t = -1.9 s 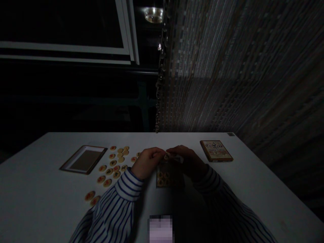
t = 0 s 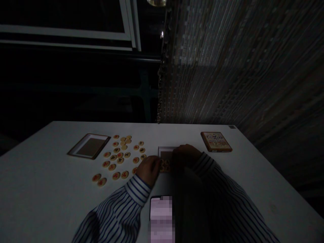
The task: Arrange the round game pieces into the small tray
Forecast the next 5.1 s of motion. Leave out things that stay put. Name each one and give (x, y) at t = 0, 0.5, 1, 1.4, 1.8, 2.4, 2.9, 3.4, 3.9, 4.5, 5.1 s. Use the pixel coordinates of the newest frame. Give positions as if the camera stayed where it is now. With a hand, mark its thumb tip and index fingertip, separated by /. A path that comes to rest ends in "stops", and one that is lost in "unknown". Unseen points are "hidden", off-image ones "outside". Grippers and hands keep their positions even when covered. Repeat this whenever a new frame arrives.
left hand: (159, 161)/(160, 160) (159, 162)/(160, 160) (159, 161)/(160, 160) (158, 161)/(160, 160) (158, 161)/(160, 160) (158, 161)/(160, 160) (158, 161)/(159, 159) (157, 160)/(159, 157) (141, 156)/(140, 152) (120, 162)/(120, 157) (142, 154)/(141, 150)
right hand: (175, 160)/(176, 158) (174, 162)/(176, 161) (173, 163)/(176, 161) (173, 164)/(177, 162) (173, 164)/(177, 162) (174, 163)/(176, 161) (178, 151)/(175, 150) (175, 146)/(172, 144) (176, 143)/(172, 141) (169, 144)/(166, 141) (158, 148)/(157, 147)

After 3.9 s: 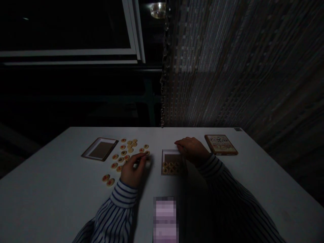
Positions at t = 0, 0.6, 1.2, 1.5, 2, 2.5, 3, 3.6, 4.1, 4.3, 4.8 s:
round wooden chess piece: (148, 159) (148, 159) (148, 159) (148, 159) (148, 159) (149, 156) (158, 156) (167, 160) (167, 161) (167, 161) (167, 158)
left hand: (145, 158)/(145, 155) (127, 163)/(127, 159) (147, 156)/(146, 153) (149, 160)/(146, 156) (150, 161)/(147, 158) (151, 158)/(148, 154) (160, 159)/(158, 154) (167, 164)/(166, 158) (168, 165)/(167, 160) (169, 166)/(167, 159) (167, 162)/(166, 157)
right hand: (179, 146)/(175, 144) (171, 147)/(169, 144) (162, 150)/(160, 149) (162, 152)/(161, 152) (162, 153)/(161, 152) (164, 151)/(162, 151) (172, 153)/(170, 152) (173, 159)/(171, 157) (172, 164)/(169, 160) (171, 162)/(169, 159) (171, 159)/(169, 157)

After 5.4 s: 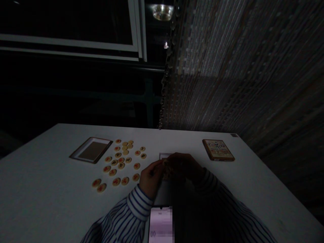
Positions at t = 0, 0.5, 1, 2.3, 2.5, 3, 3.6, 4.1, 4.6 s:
round wooden chess piece: (166, 162) (166, 162) (166, 163) (165, 163) (166, 161) (177, 157) hidden hidden hidden

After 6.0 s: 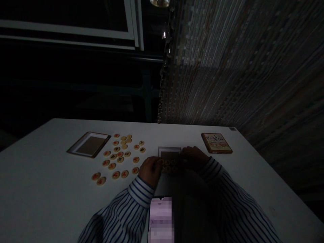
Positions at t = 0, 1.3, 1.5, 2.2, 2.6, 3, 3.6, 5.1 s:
round wooden chess piece: (120, 159) (120, 159) (120, 159) (120, 159) (120, 159) (121, 159) (120, 159) (135, 155)
left hand: (160, 162)/(161, 159) (149, 159)/(151, 156) (139, 158)/(140, 154) (117, 157)/(115, 154) (121, 161)/(117, 157) (121, 161)/(118, 158) (121, 161)/(118, 157) (135, 159)/(133, 152)
right hand: (182, 162)/(181, 159) (175, 148)/(173, 145) (170, 147)/(167, 145) (141, 148)/(140, 145) (133, 153)/(131, 150) (133, 156)/(131, 153) (133, 157)/(131, 153) (150, 148)/(148, 142)

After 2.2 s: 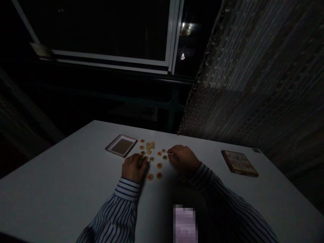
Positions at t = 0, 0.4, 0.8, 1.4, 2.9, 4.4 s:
round wooden chess piece: (146, 163) (146, 163) (146, 163) (146, 163) (163, 161) (190, 164)
left hand: (146, 160)/(143, 157) (147, 164)/(143, 161) (147, 165)/(143, 162) (146, 165)/(144, 161) (163, 164)/(161, 158) (190, 166)/(189, 162)
right hand: (170, 156)/(168, 153) (160, 159)/(158, 156) (159, 162)/(157, 159) (159, 163)/(157, 159) (177, 157)/(175, 151) (195, 164)/(192, 162)

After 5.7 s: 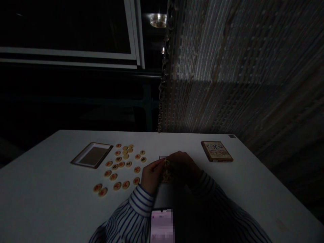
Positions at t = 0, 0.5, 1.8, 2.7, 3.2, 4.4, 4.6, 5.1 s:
round wooden chess piece: (167, 163) (173, 157) hidden hidden hidden hidden hidden hidden
left hand: (164, 162)/(166, 159) (159, 164)/(160, 161) (160, 171)/(162, 167) (161, 171)/(162, 168) (161, 171)/(162, 168) (161, 170)/(162, 168) (161, 170)/(162, 167) (149, 166)/(151, 162)
right hand: (167, 167)/(166, 162) (173, 162)/(172, 155) (182, 165)/(179, 162) (181, 166)/(179, 163) (182, 166)/(180, 164) (183, 160)/(182, 159) (183, 160)/(182, 160) (172, 157)/(171, 156)

